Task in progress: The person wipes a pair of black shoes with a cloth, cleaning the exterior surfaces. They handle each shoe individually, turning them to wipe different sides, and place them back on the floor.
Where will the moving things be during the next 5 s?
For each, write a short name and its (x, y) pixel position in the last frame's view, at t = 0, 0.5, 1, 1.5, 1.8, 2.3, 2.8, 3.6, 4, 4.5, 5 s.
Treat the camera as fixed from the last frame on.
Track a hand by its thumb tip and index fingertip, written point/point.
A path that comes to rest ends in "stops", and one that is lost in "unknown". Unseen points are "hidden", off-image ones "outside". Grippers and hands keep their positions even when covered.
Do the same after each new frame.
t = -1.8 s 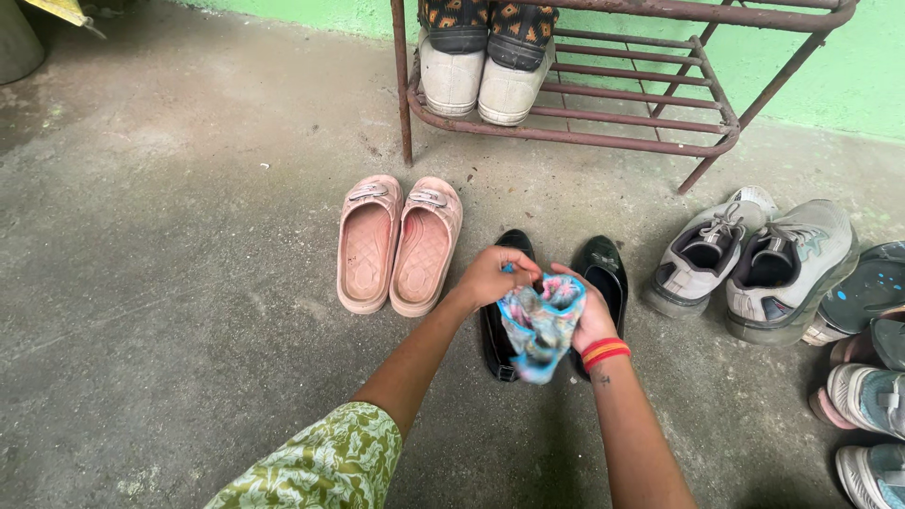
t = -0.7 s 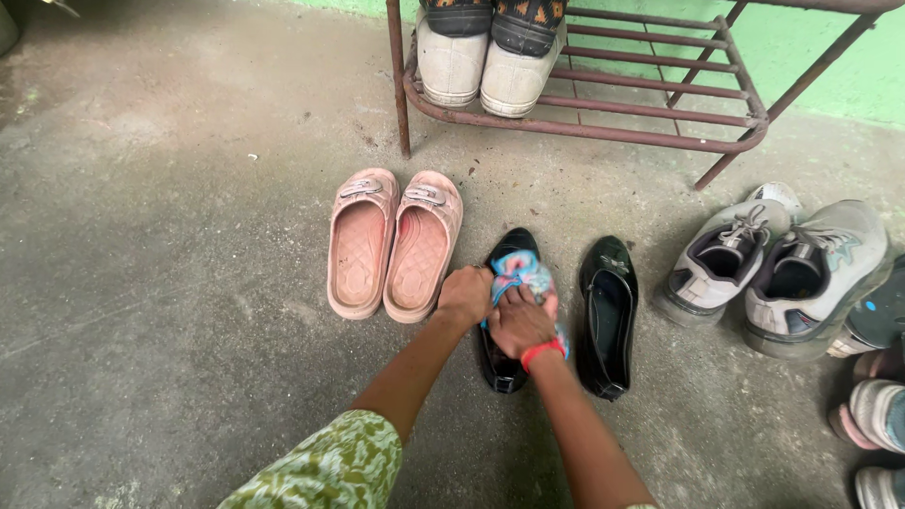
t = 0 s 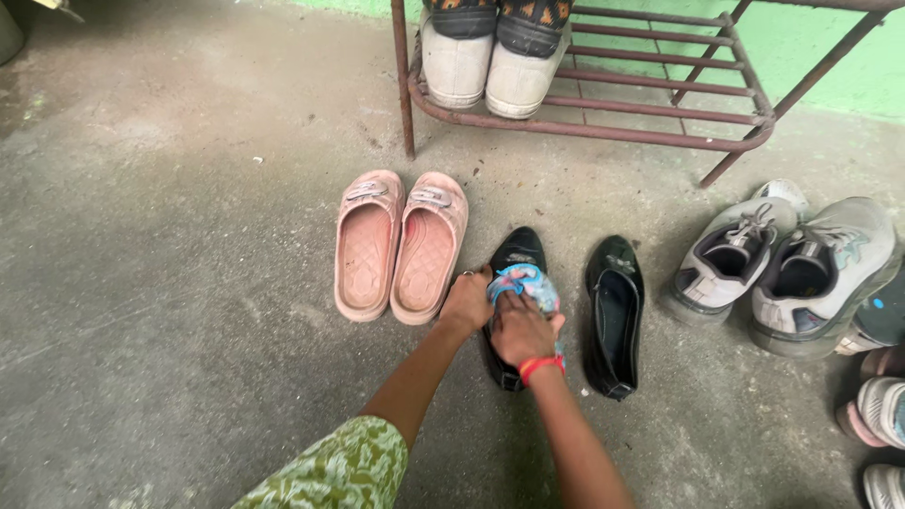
blue and pink cloth: (525, 290) (519, 282) (529, 317) (543, 254) (480, 260) (511, 257) (565, 308) (505, 318) (532, 287) (535, 310) (557, 293)
black flat shoe: (515, 308) (510, 305) (513, 304) (512, 303) (518, 305) (515, 309) (514, 304) (527, 298) (521, 298) (550, 238) (523, 340)
left hand: (486, 301)/(486, 273) (479, 301)/(488, 265) (483, 295)/(482, 268) (524, 316)/(509, 284) (521, 320)/(508, 305) (520, 328)/(507, 294) (494, 297)/(462, 272) (503, 285)/(492, 281) (497, 277)/(484, 283) (493, 268)/(481, 261) (474, 287)/(488, 271)
right hand: (500, 324)/(504, 305) (502, 292)/(499, 290) (543, 314)/(524, 296) (552, 250)/(560, 215) (494, 286)/(474, 269) (521, 283)/(502, 251) (572, 282)/(567, 272) (499, 336)/(486, 326) (529, 285)/(542, 285) (542, 284)/(559, 288) (559, 303)/(559, 298)

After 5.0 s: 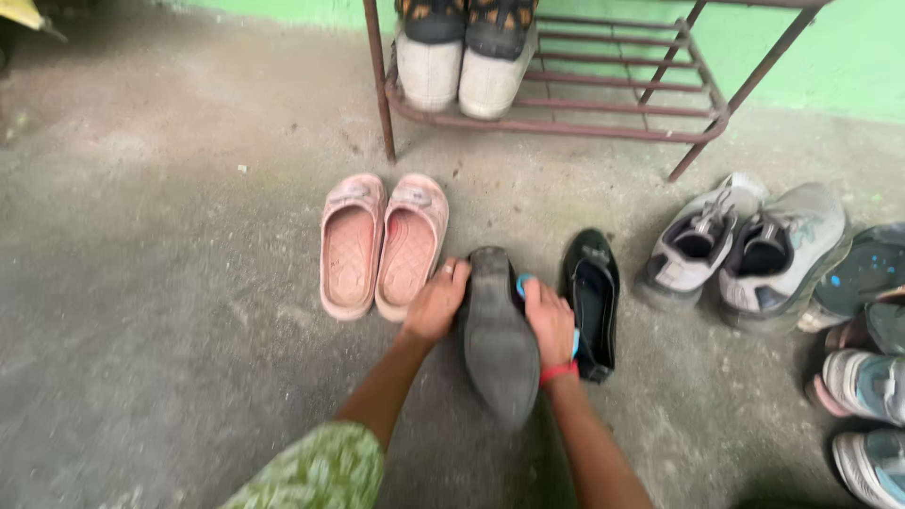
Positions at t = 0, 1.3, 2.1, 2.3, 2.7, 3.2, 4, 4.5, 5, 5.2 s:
blue and pink cloth: (529, 290) (539, 287) (482, 287) (478, 296) (484, 287) (490, 286) (482, 296) (502, 293) (508, 284) (476, 284)
black flat shoe: (499, 336) (501, 285) (505, 287) (504, 288) (508, 290) (504, 292) (501, 290) (505, 293) (488, 283) (494, 283)
left hand: (451, 287)/(463, 272) (460, 289)/(459, 283) (460, 297)/(451, 296) (454, 294)/(450, 290) (455, 295)/(454, 296) (457, 290)/(453, 296) (455, 291)/(450, 296) (453, 297)/(452, 300) (451, 289)/(450, 293) (449, 290)/(447, 289)
right hand: (532, 299)/(531, 294) (552, 238)/(542, 244) (481, 303)/(473, 286) (475, 325)/(464, 309) (484, 305)/(475, 293) (486, 304)/(480, 290) (487, 315)/(478, 307) (489, 291)/(492, 286) (501, 261)/(522, 256) (474, 298)/(483, 272)

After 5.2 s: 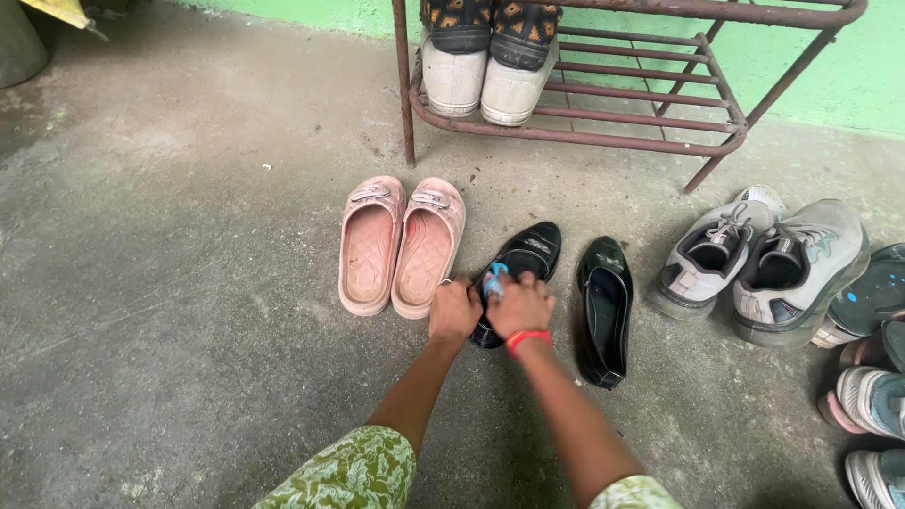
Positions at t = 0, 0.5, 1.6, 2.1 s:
blue and pink cloth: (498, 283) (486, 301) (523, 271) (531, 294)
left hand: (471, 288)/(468, 286) (464, 297)/(466, 294) (488, 293)/(487, 282) (488, 292)/(484, 276)
right hand: (495, 297)/(505, 271) (490, 313)/(480, 304) (500, 280)/(511, 258) (511, 317)/(511, 299)

